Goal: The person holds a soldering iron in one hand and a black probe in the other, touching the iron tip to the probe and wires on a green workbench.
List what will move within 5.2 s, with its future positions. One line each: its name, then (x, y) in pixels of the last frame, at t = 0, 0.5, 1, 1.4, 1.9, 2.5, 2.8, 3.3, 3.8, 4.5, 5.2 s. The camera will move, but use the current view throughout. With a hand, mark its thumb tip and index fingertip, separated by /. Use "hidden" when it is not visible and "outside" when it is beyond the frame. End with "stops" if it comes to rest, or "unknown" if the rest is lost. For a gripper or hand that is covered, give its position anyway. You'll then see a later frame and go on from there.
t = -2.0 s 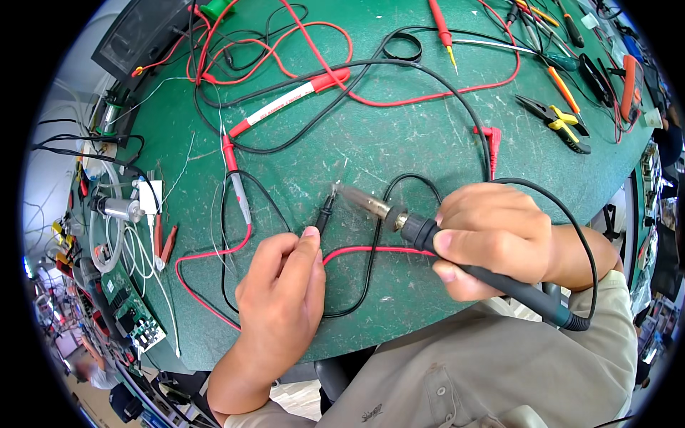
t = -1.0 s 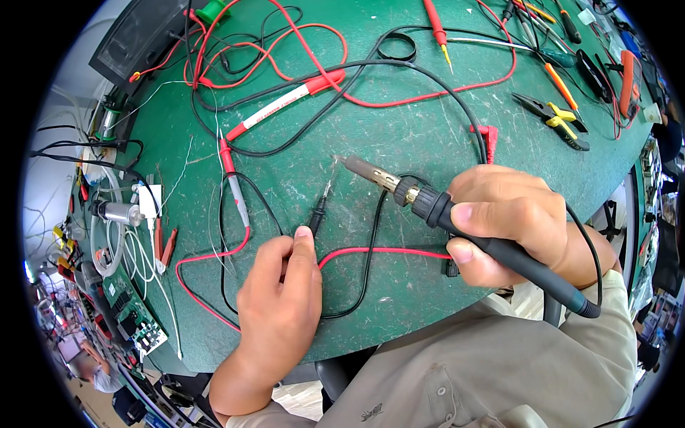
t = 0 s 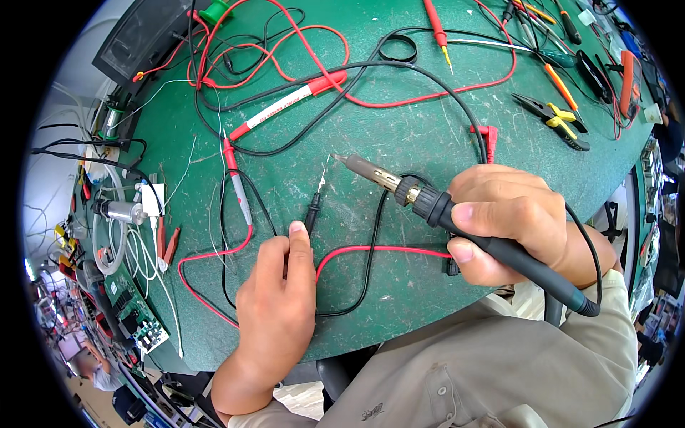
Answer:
black-handled soldering iron: (444, 212) (444, 209) (445, 209) (444, 209) (448, 204) (443, 203) (459, 187) (506, 155) (498, 158) stops
black test probe: (310, 217) (307, 216) (303, 218) (301, 217) (308, 217) (312, 222) (315, 219) (290, 238) stops
left hand: (300, 260)/(298, 224) (293, 262)/(291, 222) (292, 263)/(288, 232) (297, 261)/(291, 241) (299, 255)/(295, 235) (300, 268)/(297, 232) (306, 257)/(300, 234) (315, 269)/(294, 253) (319, 275)/(298, 258) stops
right hand: (448, 234)/(458, 216) (449, 233)/(457, 213) (452, 233)/(459, 213) (450, 232)/(457, 212) (454, 229)/(459, 208) (451, 225)/(456, 204) (466, 217)/(479, 188) (506, 189)/(525, 157) (500, 194)/(516, 161) stops

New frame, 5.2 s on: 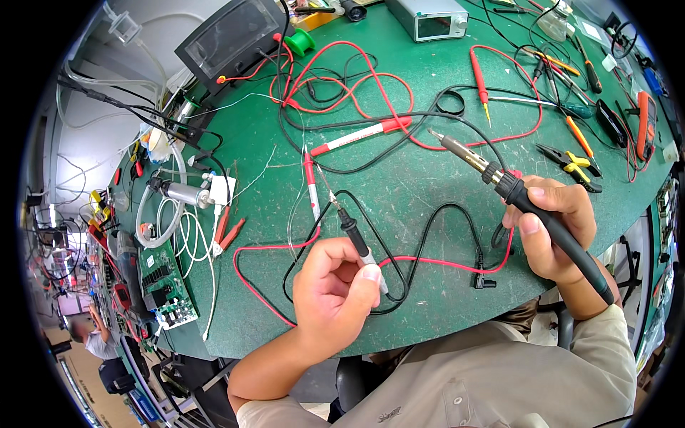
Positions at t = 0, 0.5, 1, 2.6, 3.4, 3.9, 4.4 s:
black-handled soldering iron: (517, 193) (518, 192) (522, 191) (458, 232) (458, 239) (460, 237) (455, 242)
black test probe: (356, 240) (358, 240) (359, 242) (380, 226) stops
left hand: (372, 270)/(361, 253) (373, 270)/(362, 254) (370, 269)/(356, 256) (371, 250)/(370, 240) stops
right hand: (519, 219)/(532, 194) (519, 220)/(534, 195) (527, 221)/(541, 193) (464, 253)/(466, 238) (463, 254)/(467, 250) (462, 254)/(467, 246) (461, 255)/(463, 251)

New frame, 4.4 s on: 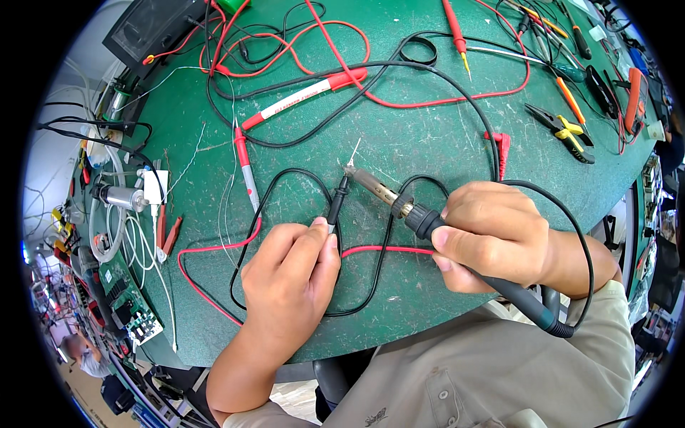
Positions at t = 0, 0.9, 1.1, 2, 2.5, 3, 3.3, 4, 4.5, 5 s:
black-handled soldering iron: (430, 227) (431, 228) (431, 231) (435, 229) (432, 230) (431, 231) (431, 229) (492, 191) (501, 187) (497, 191)
right hand: (439, 241)/(443, 240) (440, 242)/(444, 239) (439, 247)/(444, 242) (438, 251)/(447, 235) (443, 251)/(448, 233) (436, 251)/(444, 234) (436, 253)/(444, 236) (493, 223)/(508, 191) (504, 220)/(518, 181) (502, 227)/(515, 187)

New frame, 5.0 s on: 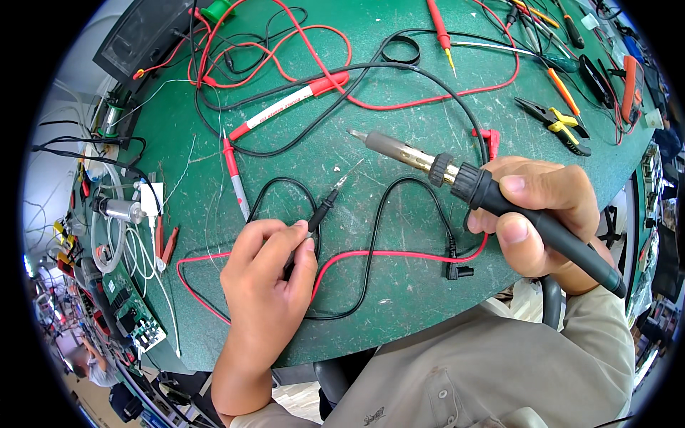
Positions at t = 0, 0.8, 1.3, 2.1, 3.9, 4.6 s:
black-handled soldering iron: (483, 192) (480, 195) (443, 227) (429, 231) (432, 221) (431, 223)
left hand: (304, 244)/(302, 228) (301, 252)/(296, 236) (299, 250)/(294, 243) (300, 251)/(294, 242) (303, 250)/(296, 243) (302, 250)/(297, 247)
right hand: (488, 229)/(502, 186) (484, 231)/(500, 192) (447, 251)/(457, 228) (438, 254)/(445, 235) (440, 247)/(449, 222) (439, 248)/(448, 223)

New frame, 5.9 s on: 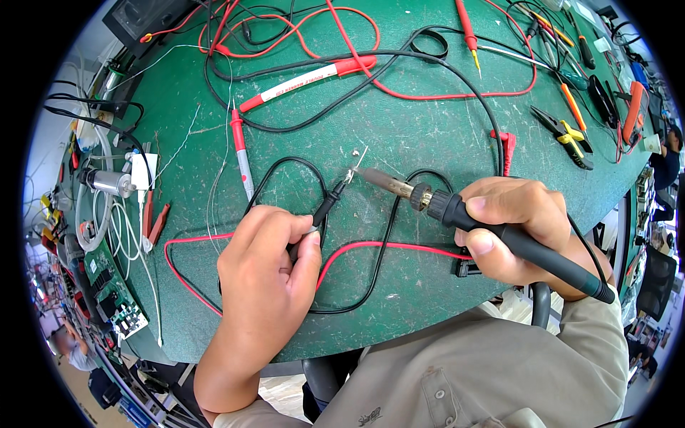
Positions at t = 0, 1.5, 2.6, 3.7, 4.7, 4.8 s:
black-handled soldering iron: (456, 211) (455, 211) (463, 207) (520, 163) (495, 178) (478, 197)
black test probe: (322, 211) (317, 213) (314, 213) (296, 201) (307, 199) (319, 205)
left hand: (307, 236)/(304, 227) (298, 244)/(299, 228) (298, 246)/(299, 223) (284, 226)/(284, 212) (295, 223)/(284, 207) (302, 228)/(295, 213)
right hand: (459, 239)/(473, 212) (464, 237)/(476, 210) (474, 233)/(485, 205) (526, 202)/(538, 167) (511, 205)/(511, 171) (495, 219)/(497, 189)

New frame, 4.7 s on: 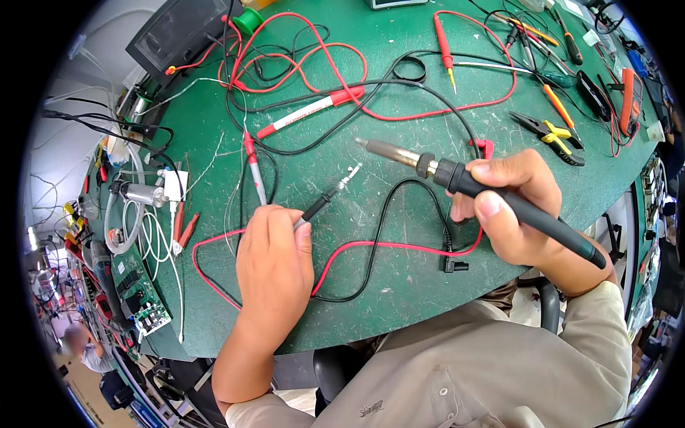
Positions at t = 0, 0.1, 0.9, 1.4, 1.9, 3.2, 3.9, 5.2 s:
black-handled soldering iron: (461, 179) (449, 197) (428, 208) stops
black test probe: (314, 209) (324, 214) (322, 214) (323, 216) (326, 218) hidden (324, 217) hidden
left hand: (303, 228)/(294, 216) (310, 233)/(303, 220) (311, 239)/(308, 219) (311, 242)/(310, 221) (315, 243)/(315, 225) unknown
right hand: (479, 201)/(475, 171) (466, 215)/(465, 188) (442, 229)/(443, 202) (437, 231)/(444, 205) (439, 231)/(443, 203) (432, 233)/(439, 211) stops

